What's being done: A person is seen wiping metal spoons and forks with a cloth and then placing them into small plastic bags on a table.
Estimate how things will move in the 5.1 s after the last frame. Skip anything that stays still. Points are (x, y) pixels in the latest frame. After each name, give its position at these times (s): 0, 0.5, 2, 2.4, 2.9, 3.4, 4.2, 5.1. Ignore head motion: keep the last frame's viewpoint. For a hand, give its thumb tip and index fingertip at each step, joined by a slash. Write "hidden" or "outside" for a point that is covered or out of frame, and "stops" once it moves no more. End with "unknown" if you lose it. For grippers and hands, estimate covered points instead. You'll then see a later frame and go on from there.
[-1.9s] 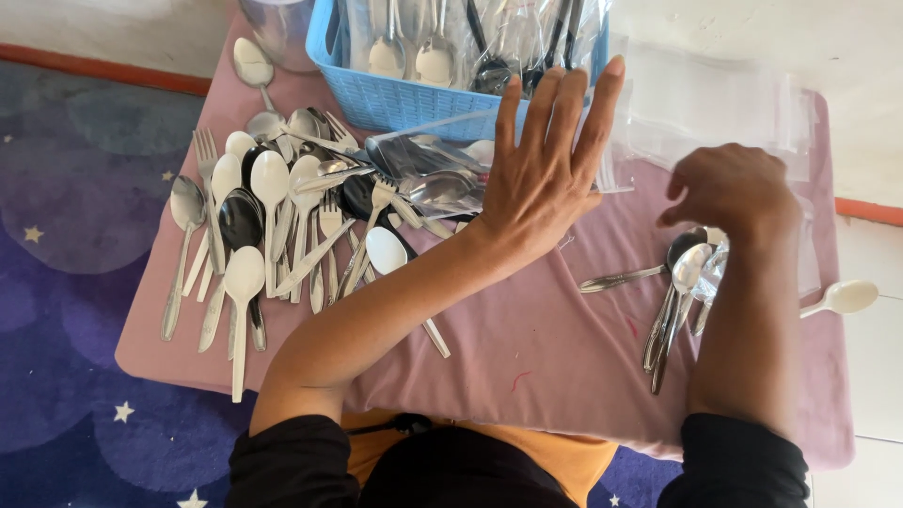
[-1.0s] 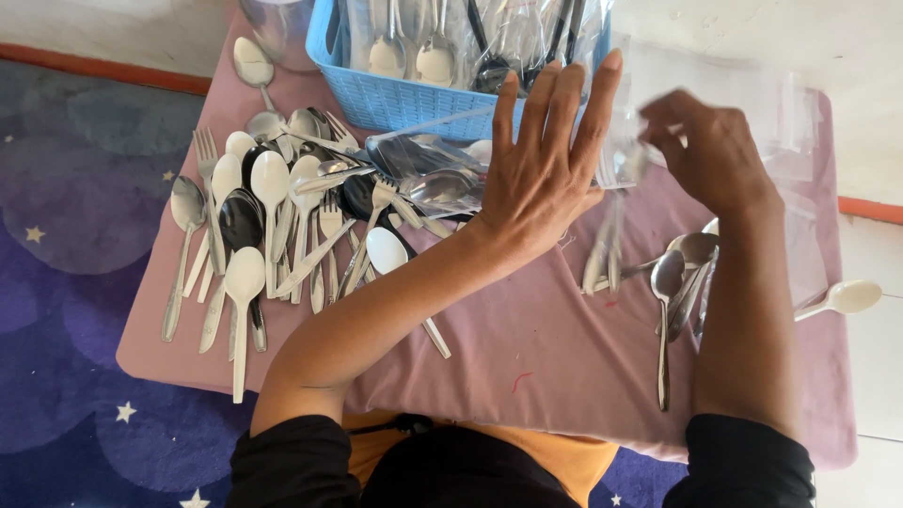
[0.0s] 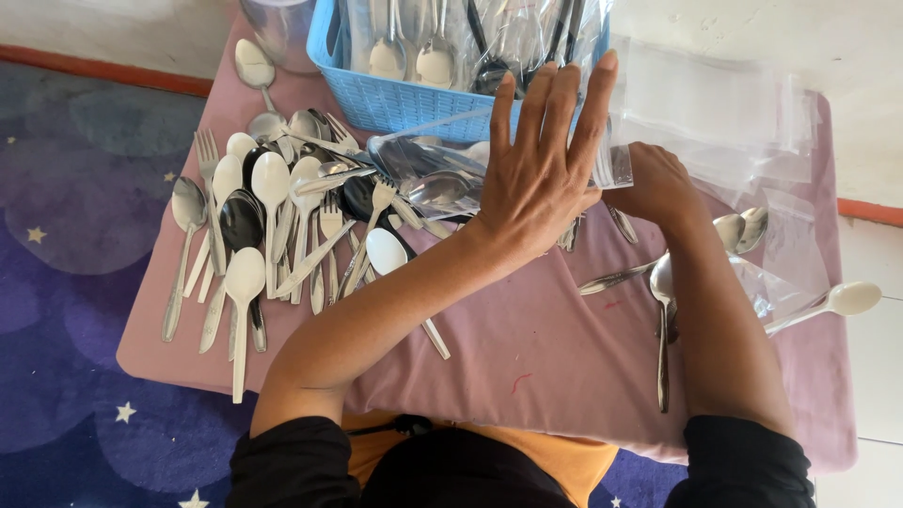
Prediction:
clear plastic bag: (480, 152) (481, 152) (482, 158) (481, 157) (501, 164) (500, 156) (543, 175) (587, 202)
metal spoon: (476, 185) (477, 185) (476, 193) (475, 192) (492, 185) (488, 179) (479, 205) (587, 228)
metal spoon: (618, 214) (614, 219) (622, 154) (599, 153) (499, 157) (494, 147) hidden (548, 198)
left hand: (592, 181)/(605, 70) (595, 182)/(605, 71) (603, 187)/(594, 68) (595, 177)/(596, 71) (593, 140)/(628, 96) (604, 138)/(628, 91) (623, 242)/(627, 90) (604, 204)/(600, 183)
right hand: (595, 190)/(623, 188) (602, 209)/(656, 199) (715, 138)/(680, 123) (669, 164)/(667, 146) (611, 159)/(611, 164) (617, 159)/(611, 157) (609, 160)/(612, 173) (707, 174)/(680, 145)

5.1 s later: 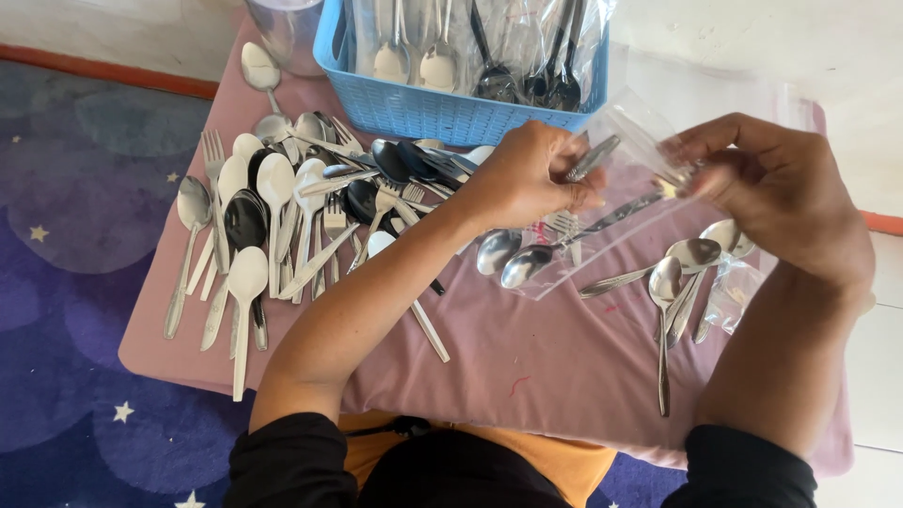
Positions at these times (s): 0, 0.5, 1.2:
metal spoon: (547, 200) (551, 200) (538, 217)
left hand: (603, 206)/(599, 186) (607, 198)/(604, 182) (615, 161)/(620, 144)
right hand: (702, 177)/(677, 149) (661, 193)/(687, 180) (637, 174)/(663, 146)

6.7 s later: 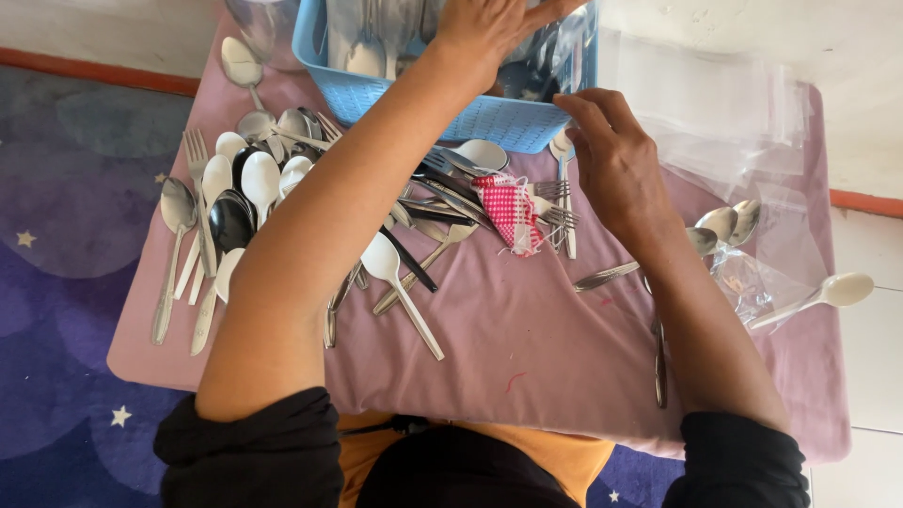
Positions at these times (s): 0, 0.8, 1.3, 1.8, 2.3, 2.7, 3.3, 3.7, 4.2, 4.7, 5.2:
clear plastic bag: hidden hidden hidden hidden (662, 121) (681, 117) (689, 115) (643, 89) (639, 82) (641, 73) (651, 131)
right hand: (576, 130)/(562, 99) (577, 126)/(561, 96) (578, 126)/(563, 96) (654, 95)/(659, 66) (645, 109)/(632, 96) (849, 34)/(841, 21) (806, 49)/outside (624, 149)/(678, 88) (662, 124)/(680, 100) (669, 109)/(667, 114) (666, 157)/(677, 147)

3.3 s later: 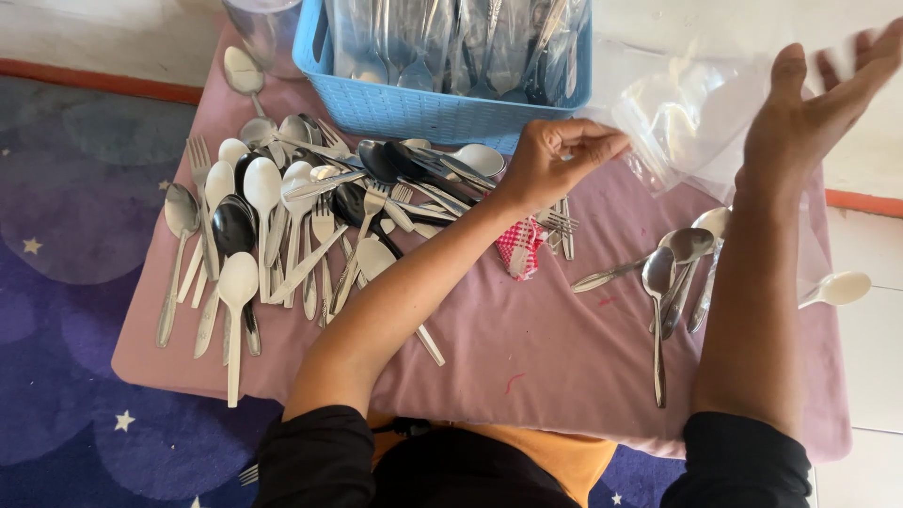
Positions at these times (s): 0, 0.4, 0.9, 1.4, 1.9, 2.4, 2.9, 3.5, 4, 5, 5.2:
clear plastic bag: (684, 120) (639, 96) (634, 89) (636, 80) (647, 136) (627, 128) (579, 123) (529, 182) (560, 249) (579, 171) (578, 151)
metal spoon: (657, 322) (657, 322) (657, 322) (657, 322) (657, 322) (657, 322) (657, 322) (657, 322) (657, 319) (646, 145) (650, 122)
left hand: (618, 152)/(626, 142) (658, 128)/(652, 138) (656, 135)/(661, 135) (652, 119)/(627, 152) (711, 322)/(744, 60) (691, 119)/(764, 85) (721, 135)/(765, 117) (642, 258)/(675, 116) (627, 357)/(653, 279) (635, 202)/(663, 72) (628, 172)/(649, 37)
right hand: (799, 54)/outside (621, 153)/(672, 94) (658, 129)/(675, 105) (664, 114)/(662, 119) (662, 161)/(672, 151) (669, 128)/(685, 162) (662, 162)/(688, 192) (667, 181)/(665, 174) (695, 156)/(697, 151) (668, 185)/(661, 178) (660, 184)/(674, 174)

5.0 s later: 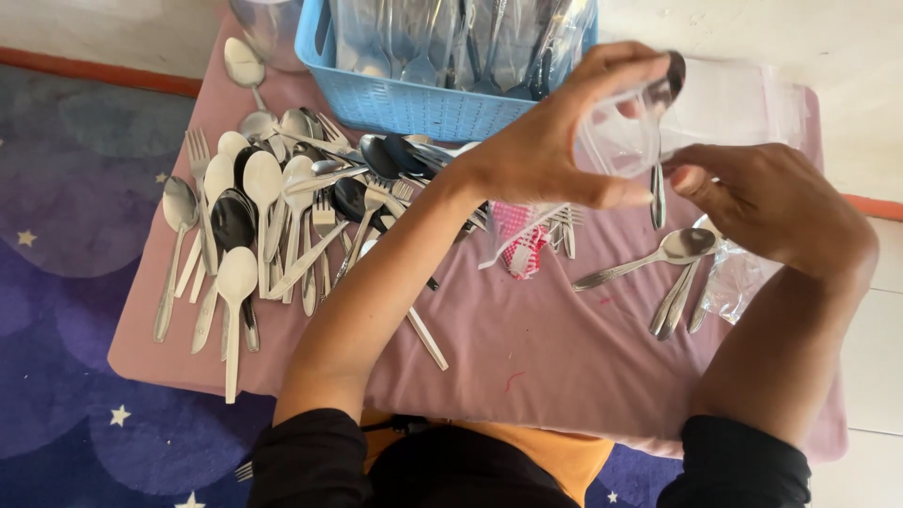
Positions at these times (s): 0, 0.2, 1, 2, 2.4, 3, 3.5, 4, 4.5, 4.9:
clear plastic bag: (586, 169) (585, 149) (495, 163) (510, 174) (508, 174) (504, 172) (500, 169) (500, 157) (513, 150) (509, 118)
metal spoon: (657, 144) (660, 121) hidden (563, 196) (555, 199) (488, 185) (480, 192) (477, 182) (511, 176) (458, 152)
left hand: (642, 202)/(672, 70) (635, 172)/(660, 34) (614, 185)/(619, 58) (618, 167)/(670, 155) (638, 172)/(672, 159) (630, 155)/(672, 163) (615, 143)/(670, 161) (611, 149)/(678, 184) (602, 188)/(610, 100) (557, 147)/(573, 45)

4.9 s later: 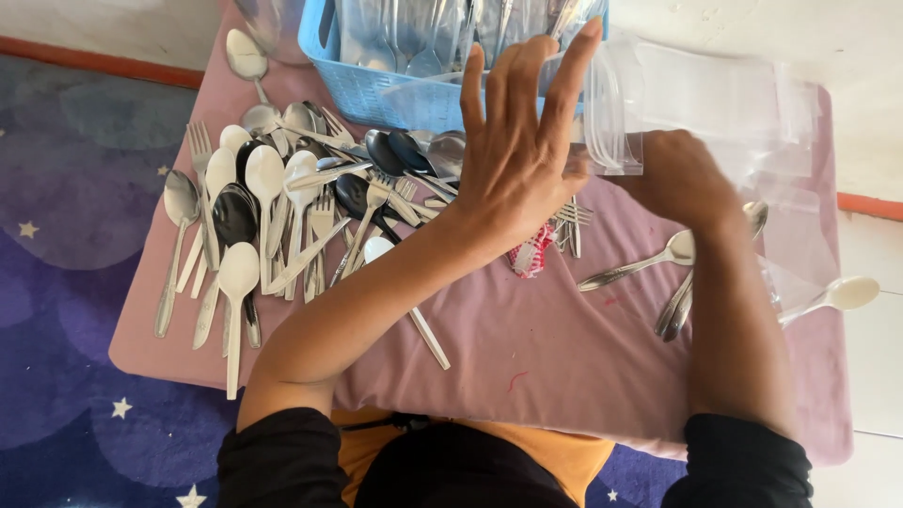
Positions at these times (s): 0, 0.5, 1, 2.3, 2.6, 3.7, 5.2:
metal spoon: (576, 219) (572, 234) (653, 182) (741, 71) (780, 76) (500, 134) (573, 111)
clear plastic bag: (515, 116) (514, 118) (508, 113) (502, 114) (500, 114) (506, 142) (583, 106)
metal spoon: (463, 152) (462, 154) (460, 151) (460, 154) (459, 157) (478, 171) hidden
left hand: (563, 146)/(583, 41) (564, 151)/(590, 46) (551, 146)/(589, 43) (546, 146)/(595, 47) (557, 153)/(586, 44) (546, 139)/(625, 91) (640, 165)/(614, 30)
right hand: (607, 167)/(630, 170) (596, 163)/(605, 169) (651, 146)/(647, 143) (848, 37)/(828, 42) outside/(895, 96) (620, 145)/(628, 149) (652, 122)/(647, 115)

